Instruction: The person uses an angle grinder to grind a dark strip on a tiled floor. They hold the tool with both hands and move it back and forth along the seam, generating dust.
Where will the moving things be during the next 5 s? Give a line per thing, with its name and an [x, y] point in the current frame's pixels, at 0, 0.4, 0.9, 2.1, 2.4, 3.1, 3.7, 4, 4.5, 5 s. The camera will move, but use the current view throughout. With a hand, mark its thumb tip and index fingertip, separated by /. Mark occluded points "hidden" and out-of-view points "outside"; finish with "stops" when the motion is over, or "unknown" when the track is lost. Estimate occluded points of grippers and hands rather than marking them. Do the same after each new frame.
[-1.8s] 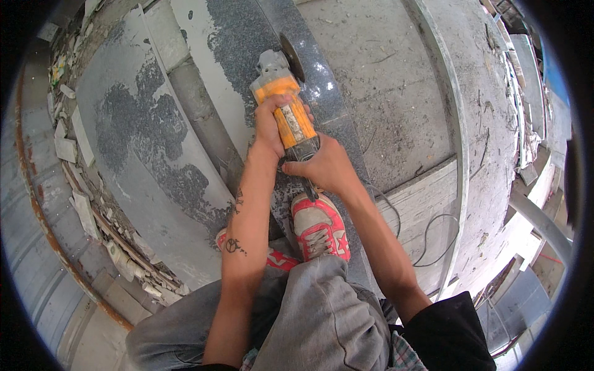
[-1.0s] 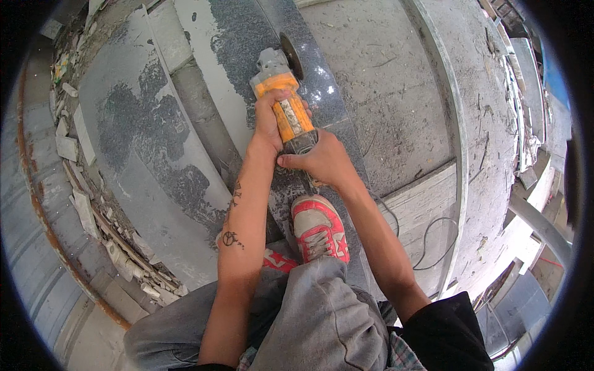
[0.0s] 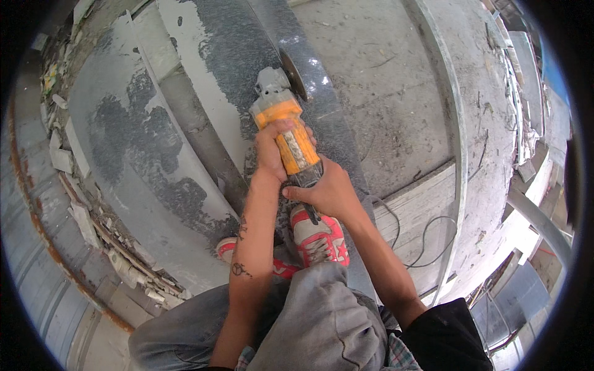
orange angle grinder: [288, 132] [281, 115] [287, 126] [291, 137] [287, 127] [288, 132] [295, 148] [284, 124] [294, 146] [290, 136]
left hand: [287, 121]/[301, 121] [280, 104]/[293, 103] [286, 117]/[299, 117] [291, 128]/[302, 126] [287, 119]/[300, 117] [289, 125]/[301, 123] [295, 138]/[306, 135] [284, 114]/[297, 113] [294, 138]/[306, 133] [290, 127]/[301, 125]
right hand: [289, 193]/[307, 168] [282, 178]/[300, 155] [288, 187]/[306, 162] [292, 197]/[307, 171] [288, 189]/[304, 164] [291, 192]/[307, 168] [296, 205]/[312, 180] [286, 186]/[303, 162] [298, 203]/[312, 180] [296, 196]/[308, 172]

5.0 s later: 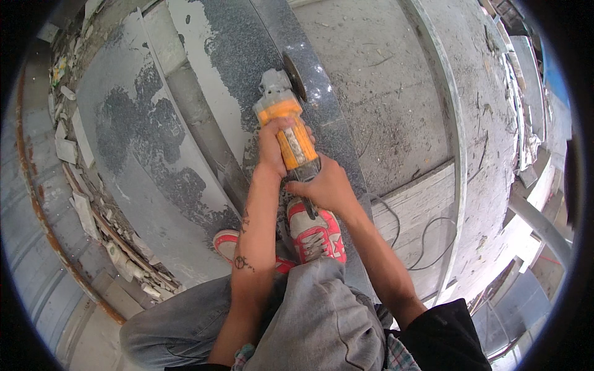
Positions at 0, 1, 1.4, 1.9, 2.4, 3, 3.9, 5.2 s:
orange angle grinder: [289, 129] [294, 142] [289, 127] [287, 121] [297, 145] [294, 140] [297, 147] [295, 142]
left hand: [288, 119]/[300, 119] [294, 132]/[306, 131] [287, 117]/[300, 117] [287, 112]/[299, 113] [296, 137]/[308, 133] [294, 132]/[306, 130] [297, 138]/[309, 137] [295, 133]/[306, 130]
right hand: [293, 187]/[306, 165] [291, 200]/[308, 175] [287, 187]/[305, 163] [286, 181]/[302, 159] [293, 203]/[310, 178] stops

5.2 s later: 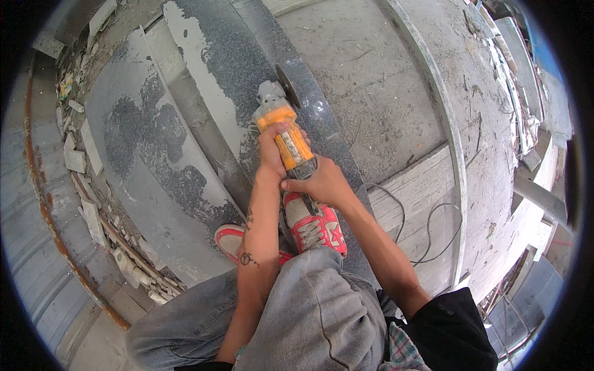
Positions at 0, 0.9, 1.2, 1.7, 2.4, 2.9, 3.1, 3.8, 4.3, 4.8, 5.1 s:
orange angle grinder: [285, 133] [287, 134] [280, 120] [289, 137] [290, 139] [289, 137] [291, 143] [295, 145] [291, 138] [285, 129] [294, 147]
left hand: [284, 123]/[295, 122] [285, 127]/[297, 126] [279, 112]/[291, 112] [287, 130]/[299, 130] [289, 132]/[301, 131] [288, 130]/[299, 129] [289, 135]/[301, 132] [293, 138]/[303, 137] [289, 130]/[301, 130] [284, 120]/[295, 121] [291, 138]/[303, 138]
right hand: [286, 188]/[302, 167] [287, 189]/[303, 170] [281, 174]/[297, 157] [288, 192]/[305, 171] [291, 193]/[307, 172] [291, 192]/[306, 173] [292, 194]/[308, 176] [295, 197]/[309, 178] [292, 192]/[306, 173] [288, 181]/[302, 166] [293, 199]/[309, 181]

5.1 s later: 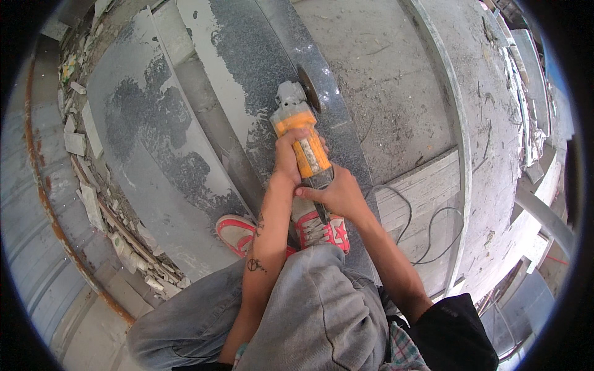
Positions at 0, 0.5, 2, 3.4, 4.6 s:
orange angle grinder: [304, 139] [297, 120] [299, 125] [301, 128] [307, 144]
left hand: [303, 130]/[315, 131] [296, 111]/[308, 113] [298, 116]/[310, 116] [299, 118]/[311, 120] [307, 138]/[318, 137]
right hand: [301, 194]/[317, 176] [298, 175]/[311, 161] [298, 180]/[314, 166] [300, 182]/[315, 166] [304, 198]/[321, 179]

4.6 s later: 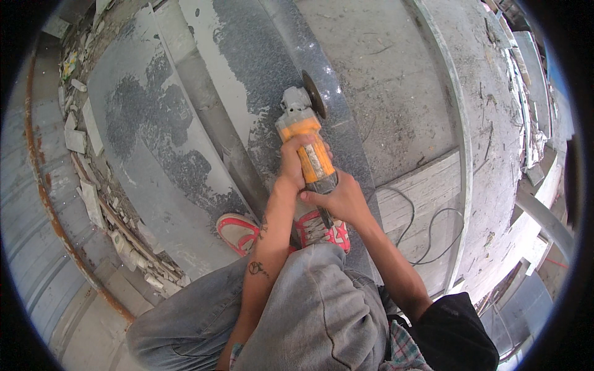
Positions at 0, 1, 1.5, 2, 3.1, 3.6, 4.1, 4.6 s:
orange angle grinder: [308, 144] [306, 137] [304, 132] [312, 152] [314, 153] [311, 150] [308, 144] [308, 142]
left hand: [309, 137]/[320, 136] [305, 129]/[316, 130] [303, 124]/[315, 125] [313, 145]/[323, 145] [313, 145]/[324, 145] [311, 143]/[322, 143] [308, 137]/[319, 137] [308, 134]/[319, 134]

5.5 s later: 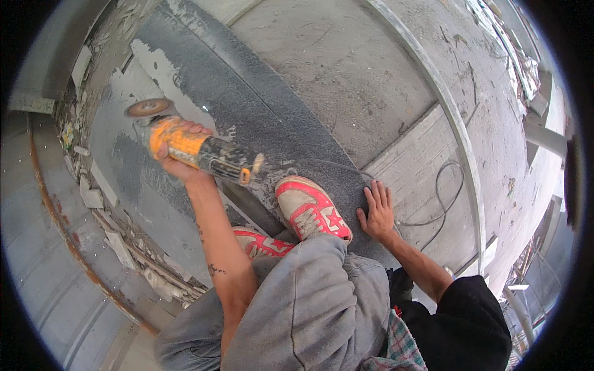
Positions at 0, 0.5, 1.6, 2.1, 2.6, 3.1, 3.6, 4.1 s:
orange angle grinder: [190, 147] [185, 162] [238, 164] [276, 153] [280, 156] [281, 154] [281, 153] [270, 143]
left hand: [161, 148]/[177, 121] [148, 173]/[162, 132] [216, 160]/[232, 138] [271, 149]/[284, 138] [274, 150]/[287, 142] [276, 147]/[289, 141] [276, 148]/[289, 140] [264, 135]/[280, 129]
right hand: [359, 211]/[366, 189] [356, 215]/[361, 190] [346, 187]/[352, 164] [301, 204]/[305, 173] [301, 207]/[311, 178] [301, 206]/[309, 178] [302, 207]/[308, 179] [291, 195]/[299, 175]

